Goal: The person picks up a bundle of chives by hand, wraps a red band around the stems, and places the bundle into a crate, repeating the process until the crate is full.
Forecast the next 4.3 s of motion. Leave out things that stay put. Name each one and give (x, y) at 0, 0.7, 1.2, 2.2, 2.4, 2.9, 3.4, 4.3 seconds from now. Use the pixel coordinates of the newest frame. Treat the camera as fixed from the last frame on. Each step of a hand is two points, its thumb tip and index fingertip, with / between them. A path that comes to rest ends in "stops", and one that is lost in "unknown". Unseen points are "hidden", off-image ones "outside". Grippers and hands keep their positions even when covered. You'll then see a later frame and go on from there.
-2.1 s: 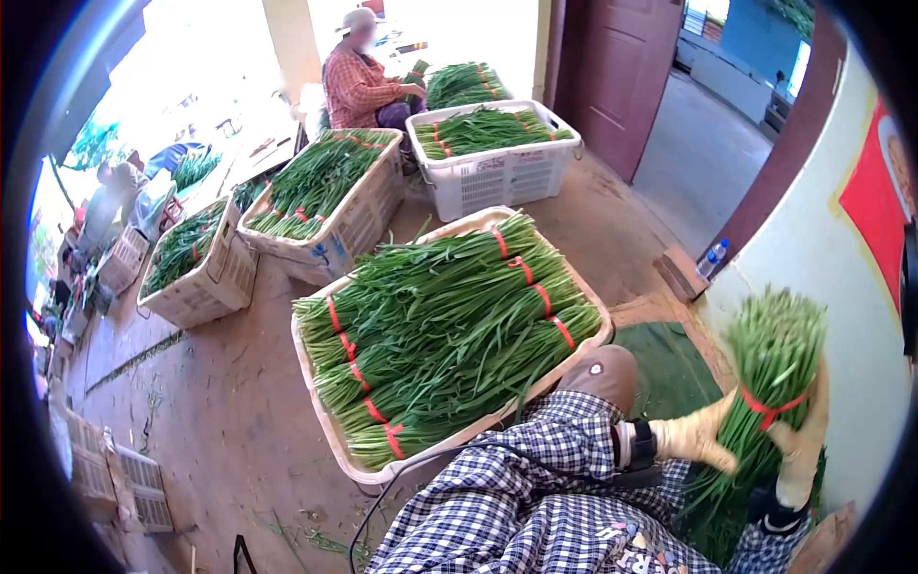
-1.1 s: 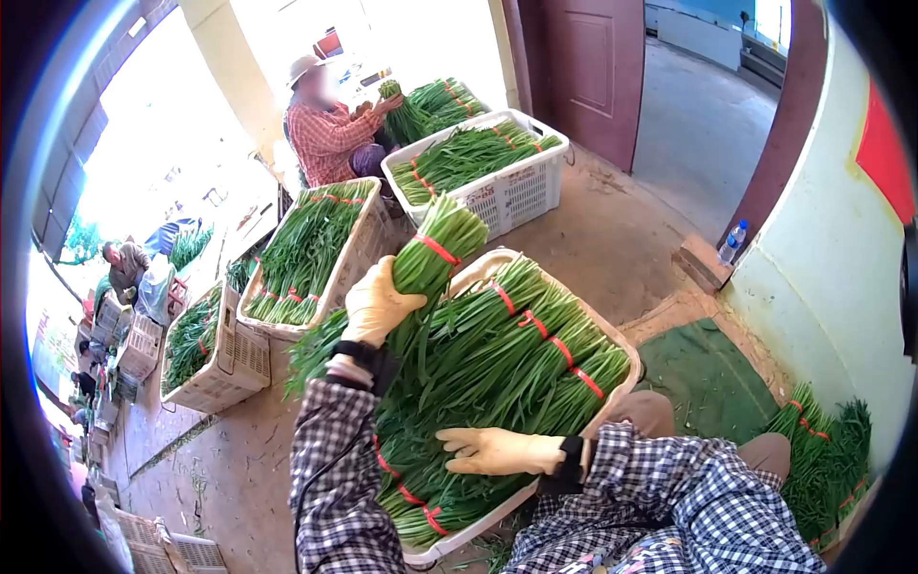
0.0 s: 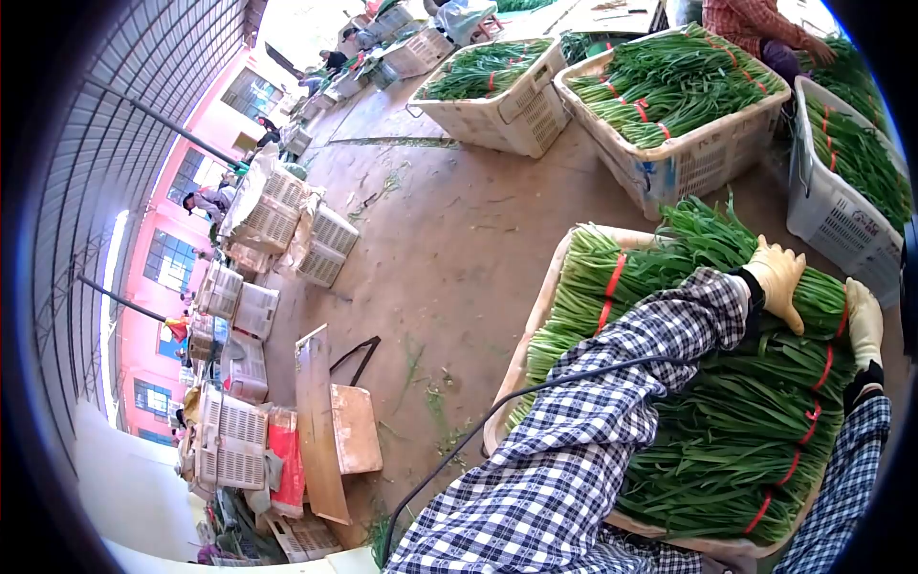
chive bundle with red band: (767, 280) (789, 301) (759, 286) (803, 294) (801, 301) (778, 305) (778, 306) (802, 328)
left hand: (797, 338)/(795, 260) (794, 338)/(790, 300) (793, 343)/(783, 298) (798, 287)/(794, 250) (763, 290)/(766, 260) (750, 303)/(753, 272) (730, 298)/(743, 261) (679, 286)/(700, 255)
right hand: (850, 289)/(851, 285) (840, 311)/(838, 321) (838, 307)/(838, 292) (838, 304)/(835, 302) (842, 303)/(837, 298) (832, 302)/(833, 293) (789, 301)/(794, 283) (734, 403)/(757, 362)

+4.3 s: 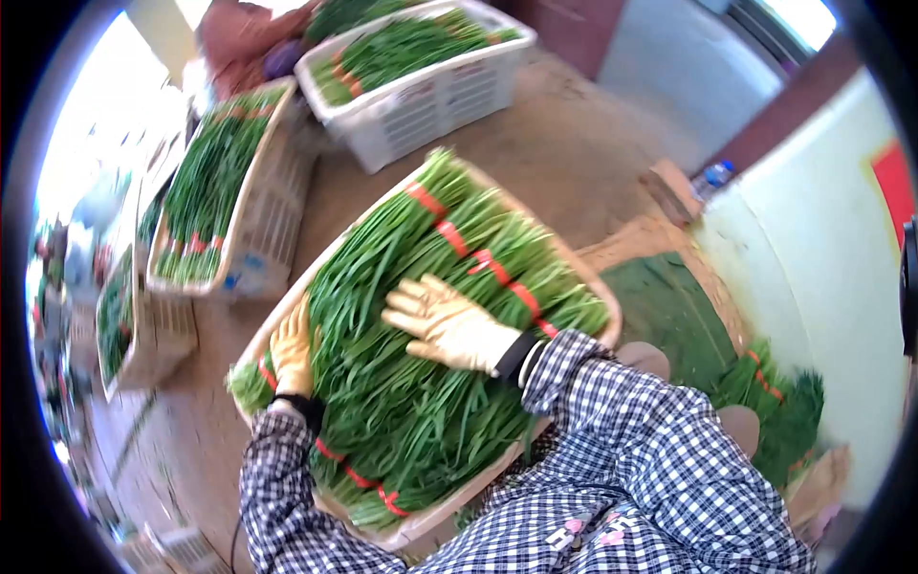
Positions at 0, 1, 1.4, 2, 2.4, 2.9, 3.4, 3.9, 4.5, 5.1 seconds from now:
chive bundle with red band: hidden (728, 372) (728, 372) (732, 373) (756, 370) (741, 419) (723, 376) (764, 370) stops
left hand: (317, 330)/(302, 296) (571, 400)/(576, 364) (698, 406)/(699, 379) (706, 396)/(711, 367) (726, 391)/(725, 375) (727, 409)/(747, 439) (713, 400)/(732, 405) (750, 439)/(747, 383) (740, 407)/(743, 390) (740, 414)/(744, 395)
right hand: (412, 348)/(390, 310) (749, 427)/(751, 422) (747, 375)/(757, 382) (743, 378)/(748, 376) (770, 390)/(783, 368) (785, 442)/(792, 411) (731, 503)/(738, 489) (772, 416)/(771, 384) (778, 421)/(784, 390) (775, 427)/(780, 399)

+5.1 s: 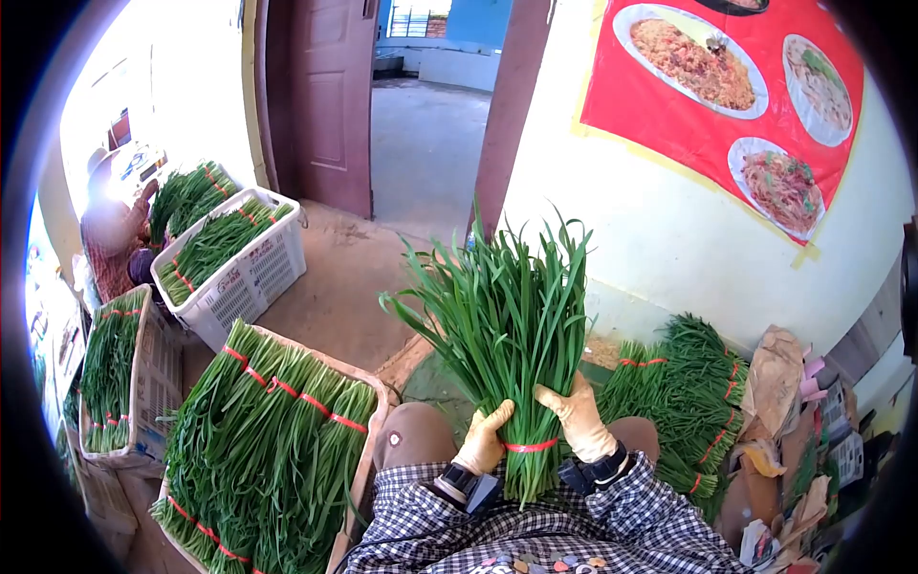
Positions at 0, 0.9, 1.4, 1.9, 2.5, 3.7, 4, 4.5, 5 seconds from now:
chive bundle with red band: (519, 359) (622, 423) (632, 420) stops
left hand: (508, 401)/(516, 385) (601, 438)/(584, 397) (598, 427)/(633, 410) (607, 456)/(622, 425) (601, 468)/(620, 427) (605, 472)/(624, 430) stops
right hand: (537, 387)/(543, 364) (619, 448)/(619, 439) (624, 453)/(615, 448) (625, 457)/(620, 450) (728, 434)/(728, 426) (700, 455)/(699, 452) (721, 415)/(720, 408) (679, 430)/(676, 428) (705, 421)/(709, 420)

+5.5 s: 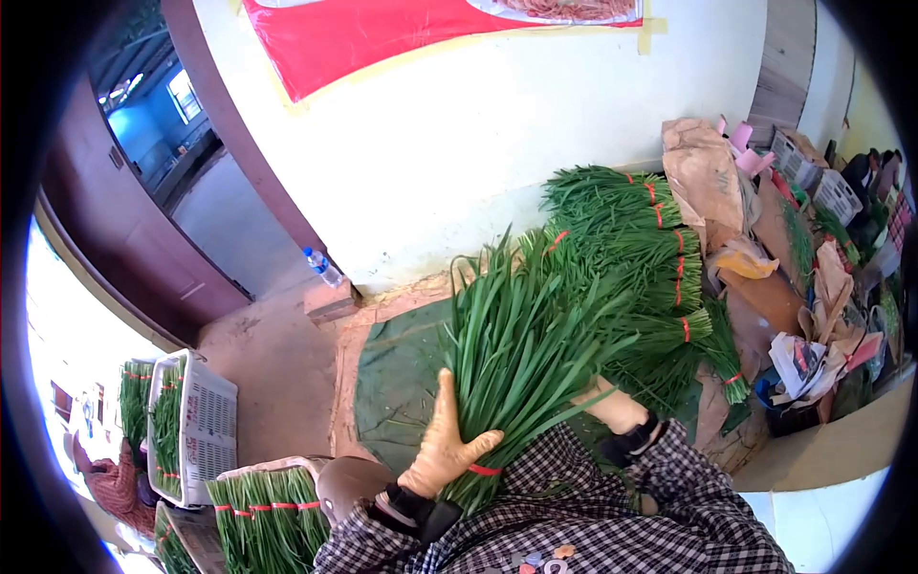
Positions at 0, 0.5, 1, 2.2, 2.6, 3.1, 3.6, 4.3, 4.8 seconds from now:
chive bundle with red band: (516, 373) (459, 377) (466, 373) (226, 542) outside outside outside outside outside
left hand: (499, 438)/(442, 371) (442, 392)/(439, 371) (472, 403)/(455, 363) outside/(222, 538) outside outside outside outside (322, 505)/(312, 499)
right hand: (553, 401)/(541, 382) (505, 372)/(508, 362) (522, 367)/(521, 354) (441, 397)/(433, 382) (325, 470)/(323, 456) outside outside (352, 565)/(349, 556) (583, 342)/(584, 330)

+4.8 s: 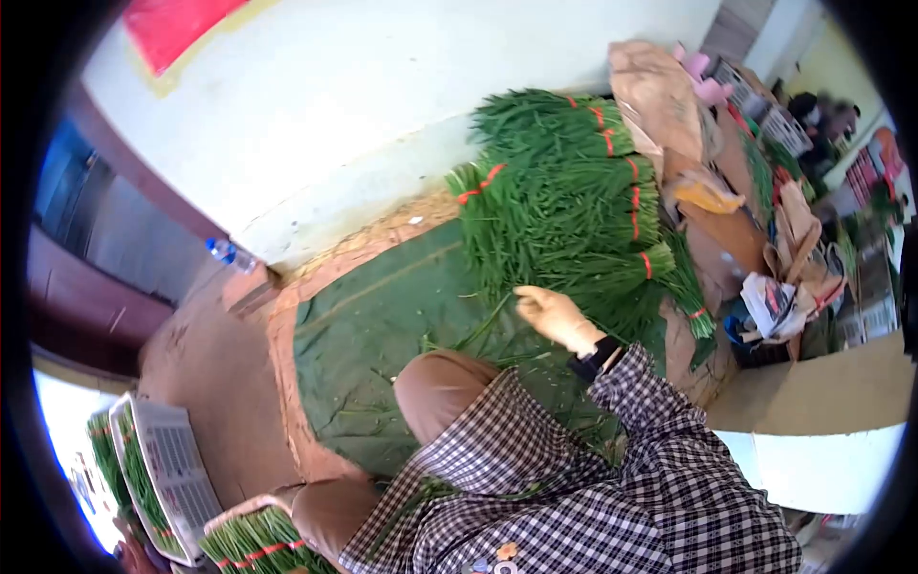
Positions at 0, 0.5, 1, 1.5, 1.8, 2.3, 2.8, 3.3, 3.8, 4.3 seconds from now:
chive bundle with red band: (591, 177) (591, 177) (591, 177) (589, 174) (598, 149) (428, 241) (305, 425) (299, 435) stops
left hand: (309, 562)/(297, 555) (394, 497)/(386, 476) (396, 483)/(387, 467) (388, 478)/(383, 462) (381, 479)/(366, 454) (410, 454)/(428, 369) (301, 462)/(348, 428) (295, 473)/(346, 437) (297, 468)/(341, 432) (310, 456)/(342, 431)
right hand: (541, 303)/(539, 287) (632, 270)/(644, 282) (595, 185)/(591, 160) (602, 179)/(601, 179) (622, 158)/(619, 142) (496, 176)/(449, 169) (381, 484)/(344, 459) outside/(395, 571) (364, 528)/(355, 527) (350, 508)/(322, 483)

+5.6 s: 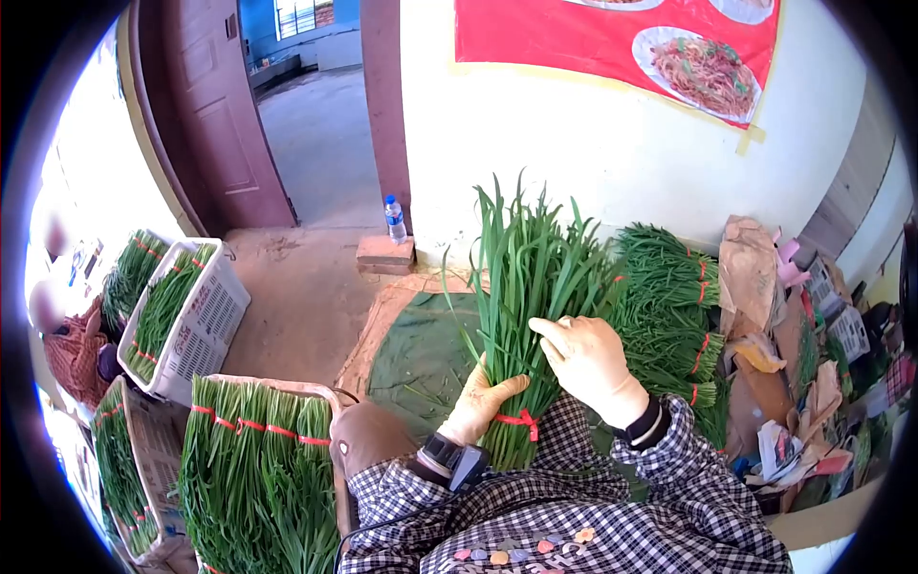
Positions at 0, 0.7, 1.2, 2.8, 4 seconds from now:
chive bundle with red band: (524, 330) (533, 347) (530, 348) (602, 395) (511, 382)
left hand: (523, 378)/(514, 346) (524, 388)/(526, 367) (520, 386)/(521, 366) (568, 431)/(604, 390) (484, 424)/(469, 352)
right hand: (545, 341)/(537, 327) (569, 389)/(575, 376) (646, 384)/(654, 374) (606, 399)/(597, 384) (668, 380)/(649, 364)

